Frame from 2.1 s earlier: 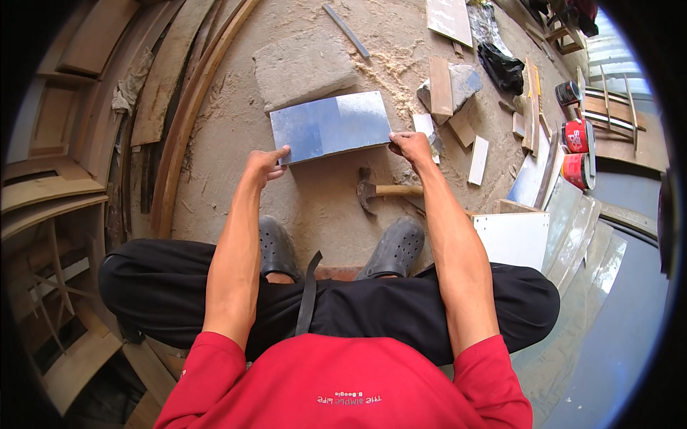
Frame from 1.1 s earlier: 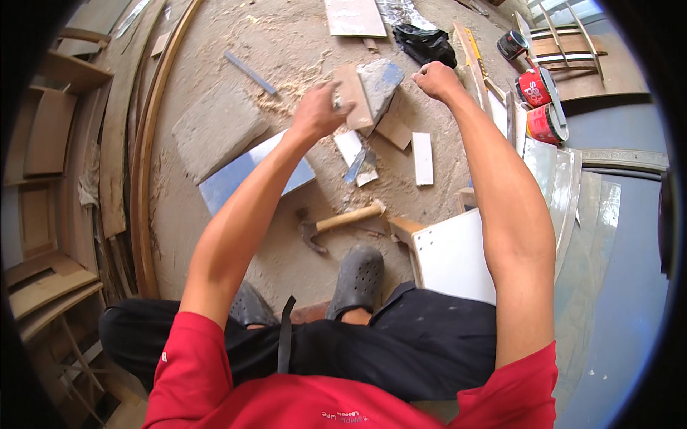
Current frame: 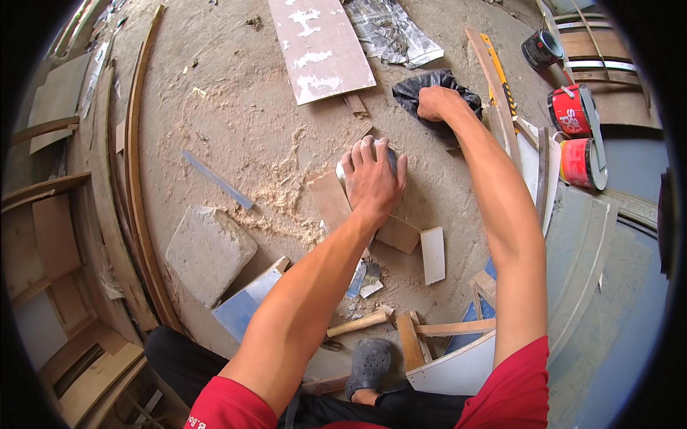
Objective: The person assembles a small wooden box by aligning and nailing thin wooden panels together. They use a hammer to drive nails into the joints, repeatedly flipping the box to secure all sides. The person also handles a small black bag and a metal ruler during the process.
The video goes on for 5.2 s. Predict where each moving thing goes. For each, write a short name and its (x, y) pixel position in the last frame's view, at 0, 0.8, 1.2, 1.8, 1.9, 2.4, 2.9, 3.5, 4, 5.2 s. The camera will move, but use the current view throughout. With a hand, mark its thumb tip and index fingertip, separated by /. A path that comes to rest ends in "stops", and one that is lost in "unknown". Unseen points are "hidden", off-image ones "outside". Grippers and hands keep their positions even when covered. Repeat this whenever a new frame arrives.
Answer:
claw hammer with wooden handle: (352, 325) (352, 325) (352, 325) (352, 325) (352, 325) (352, 325) (352, 325) (352, 325) (341, 319) (343, 314)
bunch of small nails: hidden hidden (414, 50) (343, 126) (297, 153) (206, 249) stops
left hand: (404, 159)/(382, 139) (407, 161)/(385, 140) (405, 161)/(383, 140) (383, 172)/(372, 142) (345, 201)/(343, 178) (205, 307)/(213, 306) (227, 297)/(232, 290) (289, 293)/(291, 282) (300, 288)/(299, 282) (308, 291)/(305, 281)
right hand: (425, 103)/(429, 104) (404, 52)/(412, 56) (404, 49)/(410, 52) (345, 113)/(352, 104) (299, 140)/(307, 129) (218, 228)/(222, 220) (253, 240)/(256, 233) (295, 300)/(296, 296) (346, 305)/(346, 292) (319, 274)/(320, 273)

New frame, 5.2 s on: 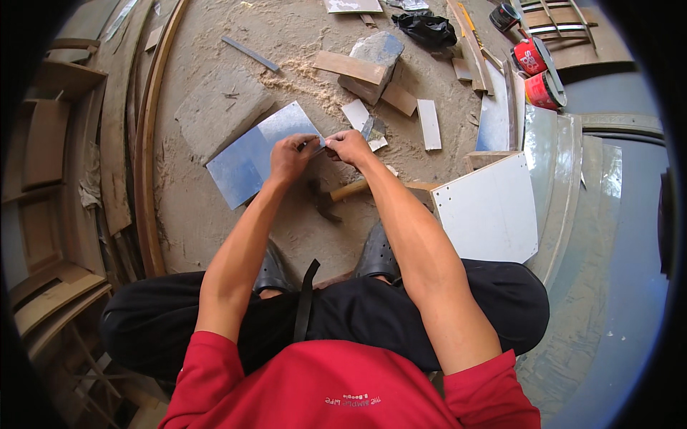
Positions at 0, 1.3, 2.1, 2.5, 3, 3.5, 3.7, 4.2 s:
claw hammer with wooden handle: (343, 193) (344, 191) (349, 148) (343, 154) stops
right hand: (325, 141)/(324, 145) (346, 195)/(343, 186) (337, 154)/(349, 165) (330, 161)/(340, 170) (331, 164)/(341, 171) (335, 164)/(341, 171) stops

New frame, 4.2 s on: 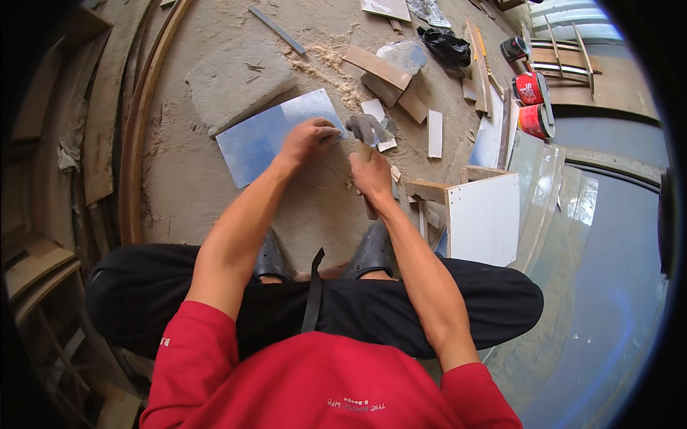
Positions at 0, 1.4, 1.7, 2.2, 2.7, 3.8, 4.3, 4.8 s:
claw hammer with wooden handle: (364, 149) (363, 151) (372, 149) (366, 144) (359, 150) (363, 152) (371, 137) (383, 144)
left hand: (334, 136)/(339, 131) (329, 127)/(329, 124) (329, 128)/(329, 125) (327, 128)/(328, 124) stops
right hand: (356, 155)/(356, 163) (351, 158)/(353, 165) (357, 155)/(358, 161) (355, 152)/(361, 159) (355, 160)/(356, 170) (355, 160)/(354, 164) (370, 146)/(375, 145) (383, 153)/(384, 145)

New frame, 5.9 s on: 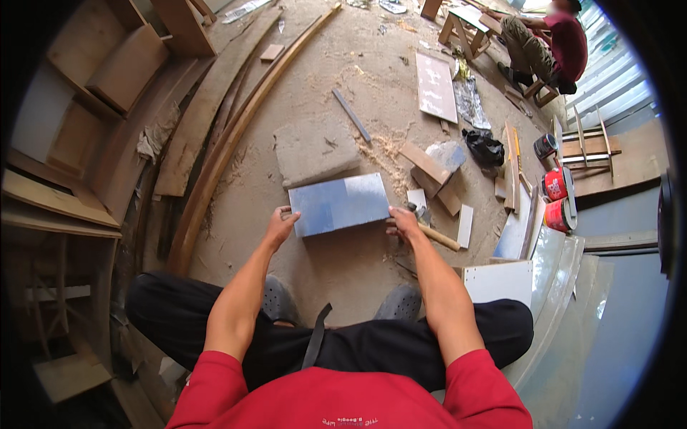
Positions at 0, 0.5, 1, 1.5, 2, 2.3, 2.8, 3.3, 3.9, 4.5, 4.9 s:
left hand: (301, 213)/(293, 210) (305, 226)/(303, 229) (306, 223)/(304, 230) (301, 228)/(300, 231) (308, 224)/(304, 226) (305, 227)/(295, 224) (311, 230)/(302, 226) (310, 229)/(303, 225) (303, 227)/(301, 223) (300, 230)/(295, 225) (306, 231)/(299, 227)
right hand: (388, 206)/(387, 208) (388, 204)/(385, 206) (390, 203)/(388, 205) (383, 205)/(385, 208) (393, 204)/(394, 210) (382, 181)/(383, 179) (332, 151)/(331, 152) (330, 166)/(326, 161) (309, 227)/(306, 224) stops

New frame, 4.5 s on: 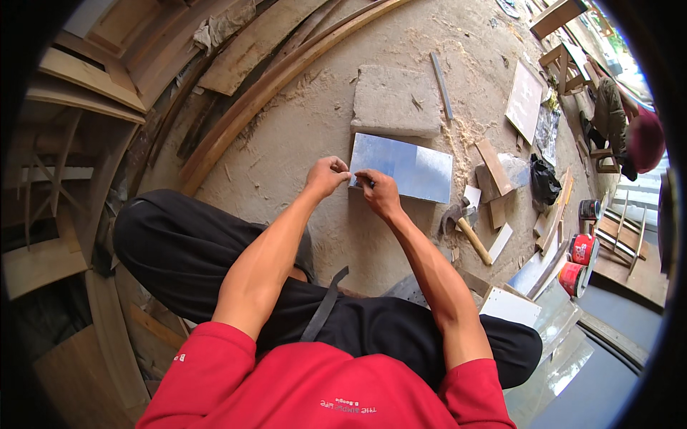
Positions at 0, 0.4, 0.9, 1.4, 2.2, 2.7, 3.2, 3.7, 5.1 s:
claw hammer with wooden handle: (466, 228) (466, 228) (466, 228) (463, 225) (462, 226) (461, 227) (456, 222) (454, 221) (454, 202)
left hand: (349, 177)/(344, 170) (356, 181)/(350, 175) (355, 178)/(354, 175) (353, 175)/(351, 173) (355, 178)/(354, 174) stops
right hand: (361, 179)/(358, 174) (362, 179)/(357, 172) (440, 163)/(439, 156) (467, 213)/(474, 218) (466, 214)/(475, 219) (457, 231)/(469, 224) (453, 225)/(466, 225) (450, 223)/(463, 224) (448, 180)/(448, 196)

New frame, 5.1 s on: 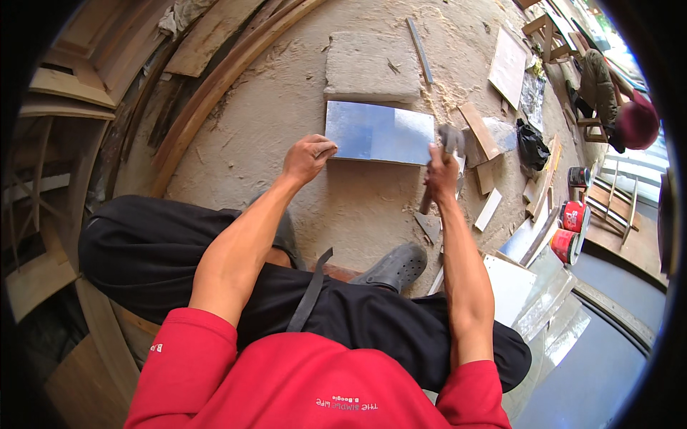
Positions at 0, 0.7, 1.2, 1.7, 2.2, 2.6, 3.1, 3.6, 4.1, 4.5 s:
claw hammer with wooden handle: (442, 161) (356, 173) (363, 175) (359, 172) (352, 177) (364, 176) (365, 179) (358, 179) (364, 184) (365, 182)
left hand: (336, 150)/(334, 148) (336, 154)/(337, 148) (336, 156)/(338, 150) (336, 157)/(337, 151) (334, 157)/(336, 151) (332, 135)/(325, 132) (341, 149)/(340, 149) (337, 147)/(337, 147) (354, 113)/(341, 128) (355, 114)/(347, 128)
right hand: (432, 144)/(433, 161) (342, 175)/(349, 179) (346, 176)/(352, 174) (343, 171)/(352, 175) (339, 178)/(346, 183) (350, 177)/(355, 183) (347, 176)/(352, 180) (343, 180)/(349, 189) (349, 183)/(353, 193) (345, 179)/(350, 181)

